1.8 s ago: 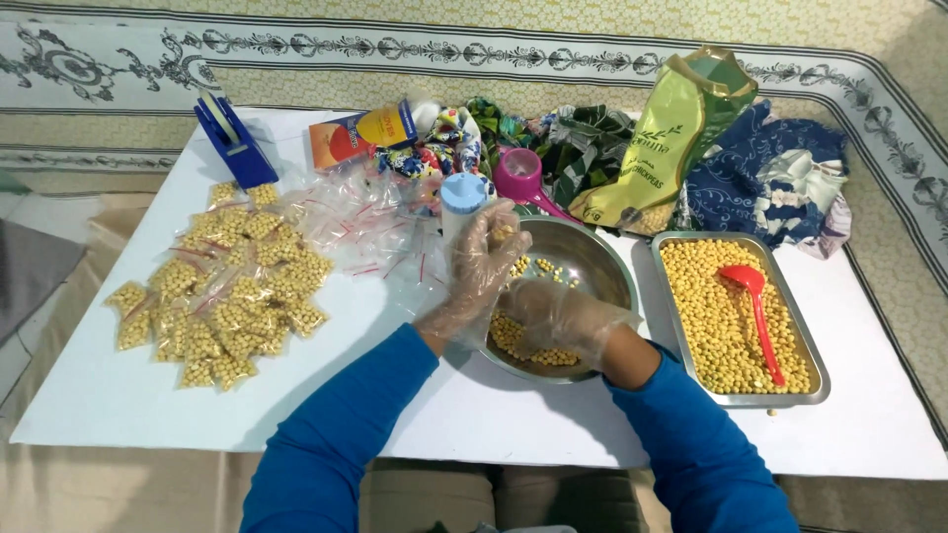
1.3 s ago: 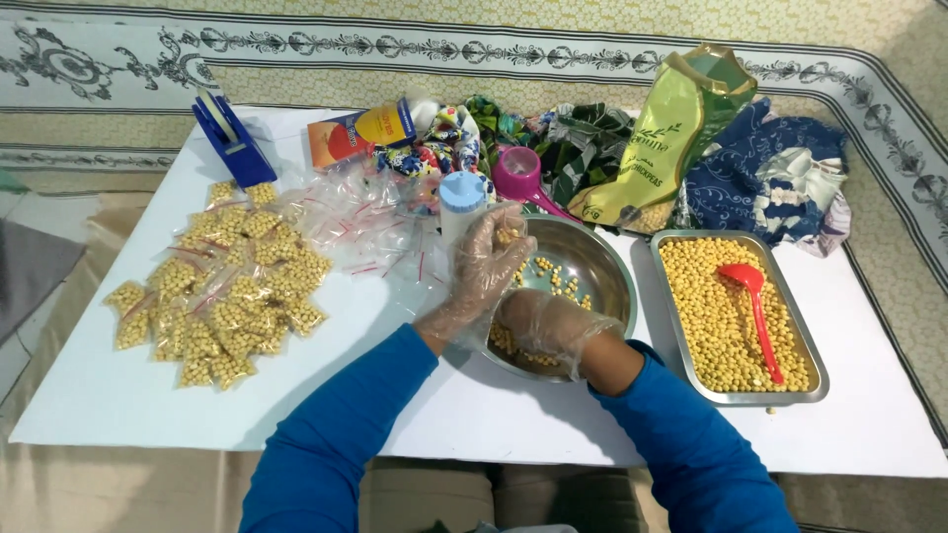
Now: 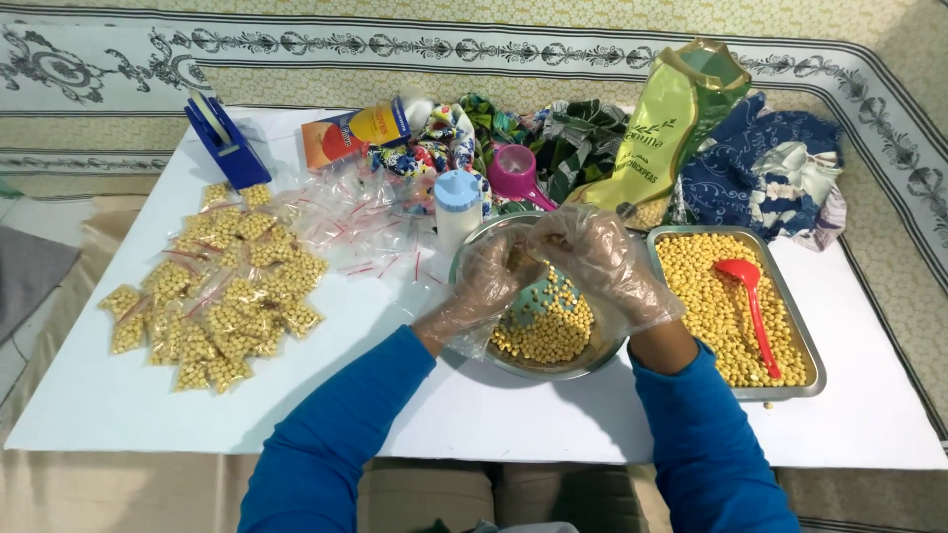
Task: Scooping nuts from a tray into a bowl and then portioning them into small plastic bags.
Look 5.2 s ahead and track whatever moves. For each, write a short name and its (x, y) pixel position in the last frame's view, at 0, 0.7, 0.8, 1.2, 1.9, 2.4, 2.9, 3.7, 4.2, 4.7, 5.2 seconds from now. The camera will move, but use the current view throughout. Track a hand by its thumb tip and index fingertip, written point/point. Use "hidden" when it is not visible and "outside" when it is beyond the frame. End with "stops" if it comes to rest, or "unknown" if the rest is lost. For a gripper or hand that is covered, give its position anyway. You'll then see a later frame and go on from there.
small zip bag of chickpeas: (521, 258) (522, 259) (522, 258) (520, 256) (532, 256) (530, 254) (526, 246) (473, 266) (334, 323) (291, 347) (295, 339)
left hand: (540, 265)/(532, 240) (545, 264)/(534, 241) (539, 268)/(532, 241) (540, 262)/(531, 233) (537, 244)/(545, 237) (522, 231)/(523, 229) (516, 232)/(516, 234) (451, 243)/(461, 252) (280, 336)/(290, 336) (273, 349)/(259, 343) (317, 305)/(315, 283)
right hand: (540, 251)/(535, 253) (538, 246)/(524, 239) (543, 242)/(526, 235) (539, 268)/(533, 259) (549, 246)/(538, 229) (547, 257)/(538, 245) (531, 231)/(526, 230) (478, 251)/(475, 251) (323, 309)/(316, 317) (258, 341)/(253, 334) (315, 292)/(310, 274)

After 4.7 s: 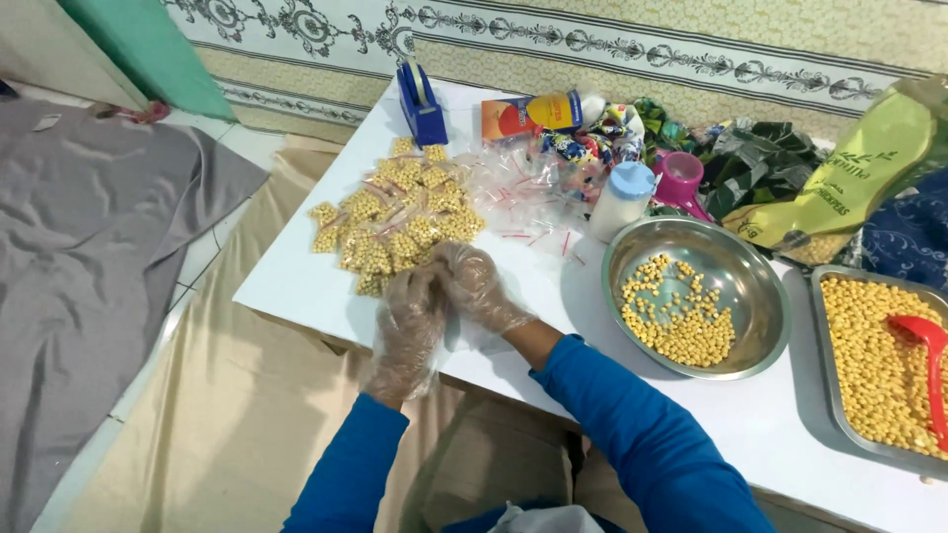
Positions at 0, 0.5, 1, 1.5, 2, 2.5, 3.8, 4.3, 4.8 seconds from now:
small clear zip bag with red strip: hidden hidden hidden (537, 196) (541, 191) (680, 233) (721, 245) (712, 251) (713, 241)
left hand: (442, 282)/(437, 272) (490, 252)/(497, 232) (538, 218)/(540, 203) (538, 209)/(540, 213) (546, 186)/(543, 185) (679, 224)/(666, 233) (720, 268)/(730, 221) (702, 269)/(720, 219) (708, 238)/(724, 207)
right hand: (431, 272)/(428, 265) (487, 242)/(484, 226) (539, 224)/(550, 222) (539, 247)/(547, 199) (548, 219)/(572, 177) (685, 247)/(698, 217) (741, 245)/(725, 250) (729, 259)/(724, 253) (740, 256)/(742, 233)

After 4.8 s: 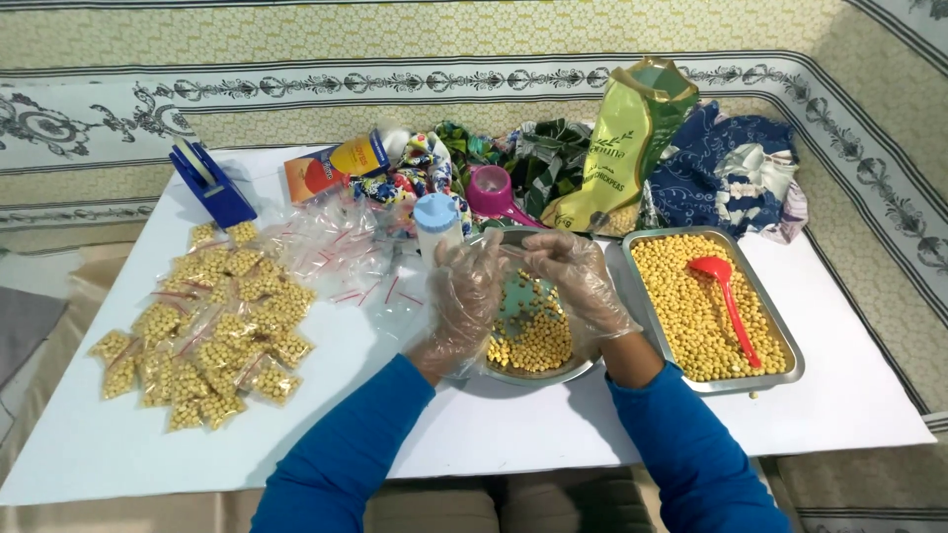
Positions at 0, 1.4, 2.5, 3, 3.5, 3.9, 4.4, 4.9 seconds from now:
left hand: (501, 255)/(498, 226) (506, 257)/(503, 258) (514, 252)/(485, 215) (516, 258)/(510, 252) (511, 253)/(507, 250) (507, 255)/(504, 254) (504, 263)/(501, 267) (507, 252)/(491, 235)
right hand: (534, 262)/(528, 240) (517, 259)/(517, 239) (524, 260)/(523, 253) (505, 263)/(510, 255) (509, 267)/(513, 246) (503, 269)/(502, 254) (523, 264)/(517, 258) (531, 261)/(526, 253)

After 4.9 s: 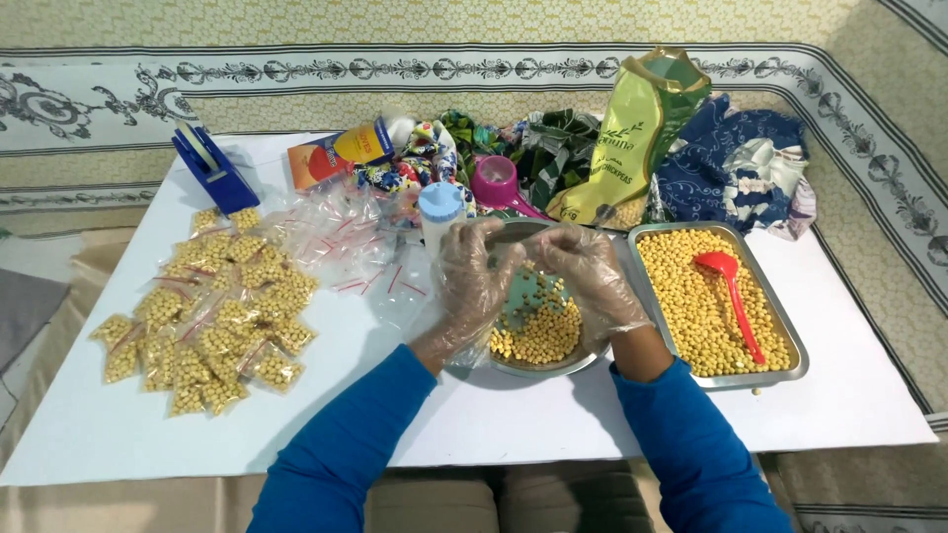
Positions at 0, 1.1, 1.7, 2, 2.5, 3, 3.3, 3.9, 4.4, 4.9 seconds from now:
small clear zip bag with red strip: (512, 256) (518, 268) (517, 267) (518, 266) (501, 267) (506, 268) (515, 274) stops
left hand: (517, 244)/(501, 226) (530, 286)/(534, 240) (528, 284)/(529, 242) (525, 265)/(520, 234) (531, 269)/(518, 235) (520, 259)/(519, 246) (518, 280)/(520, 257) (529, 282)/(525, 257) (529, 277)/(522, 259) (532, 275)/(528, 253)
right hand: (540, 254)/(536, 245) (528, 265)/(539, 247) (524, 261)/(536, 241) (529, 251)/(541, 235) (527, 354)/(525, 295) (536, 314)/(530, 309) (534, 279)/(534, 265) (536, 265)/(524, 240) (534, 271)/(518, 241) (527, 265)/(533, 236)

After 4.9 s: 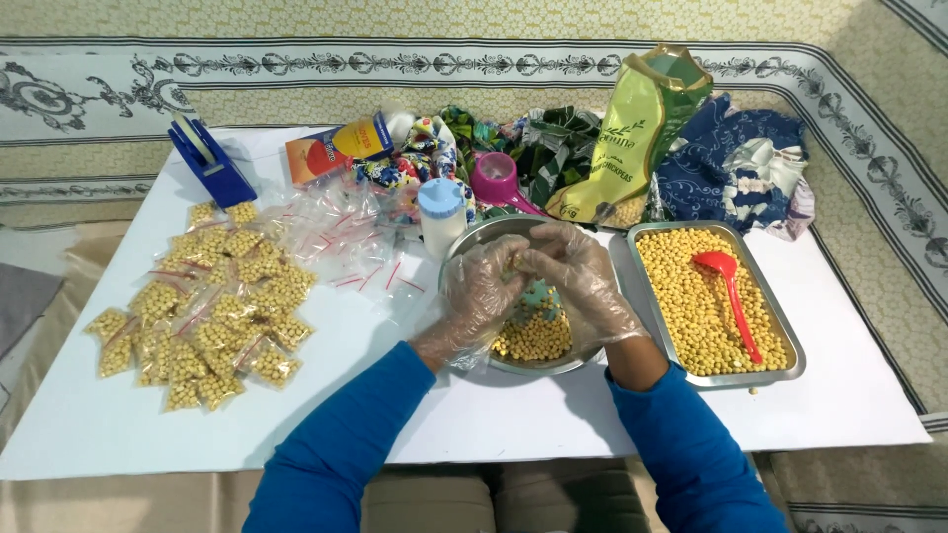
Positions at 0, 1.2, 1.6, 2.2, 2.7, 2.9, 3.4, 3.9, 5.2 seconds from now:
small clear zip bag with red strip: (515, 265) (520, 267) (522, 266) (499, 255) (494, 257) (494, 256) (500, 263) (511, 275) (502, 264)
left hand: (530, 270)/(527, 248) (538, 277)/(528, 231) (529, 265)/(527, 240) (525, 248)/(503, 218) (524, 255)/(505, 221) (528, 258)/(509, 222) (534, 271)/(518, 238) (528, 289)/(524, 256) (528, 266)/(515, 240)
right hand: (525, 261)/(532, 231) (526, 259)/(531, 228) (527, 258)/(534, 226) (507, 294)/(518, 266) (521, 340)/(514, 310) (512, 361)/(513, 298) (535, 322)/(526, 318) (541, 268)/(532, 256) (546, 271)/(541, 248)

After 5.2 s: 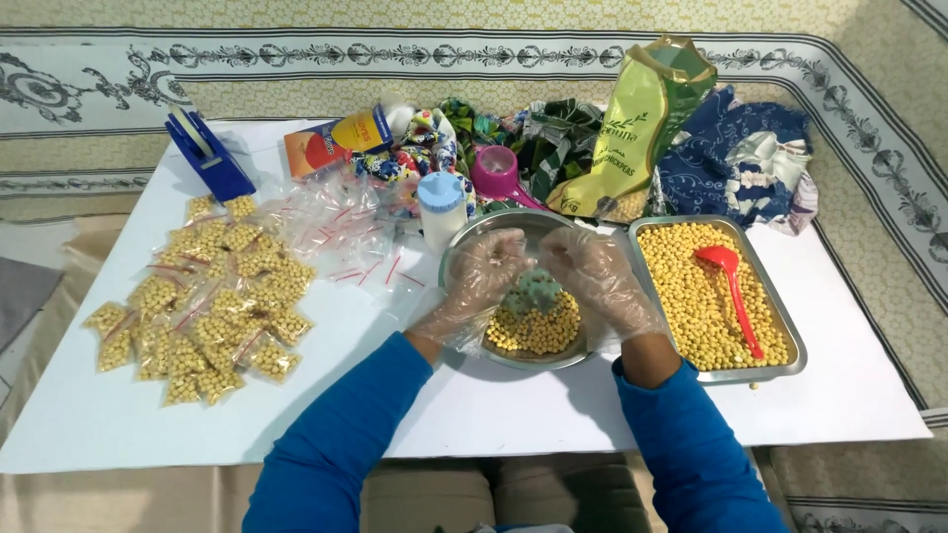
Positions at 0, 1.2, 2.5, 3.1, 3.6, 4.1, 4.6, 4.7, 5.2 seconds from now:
small clear zip bag with red strip: (504, 261) (515, 271) (503, 260) (505, 262) (512, 277) (517, 276) (512, 271) stops
left hand: (529, 263)/(516, 236) (529, 271)/(526, 249) (525, 264)/(512, 230) (529, 269)/(517, 234) (531, 295)/(515, 292) (524, 284)/(522, 275) (524, 285)/(520, 270) (535, 285)/(523, 262) (534, 269)/(527, 229)
right hand: (547, 268)/(543, 244) (531, 263)/(525, 250) (512, 329)/(515, 292) (536, 310)/(531, 302) (553, 267)/(539, 257) (529, 266)/(524, 257) (542, 252)/(529, 239) (530, 260)/(524, 247) (517, 267)/(509, 253)

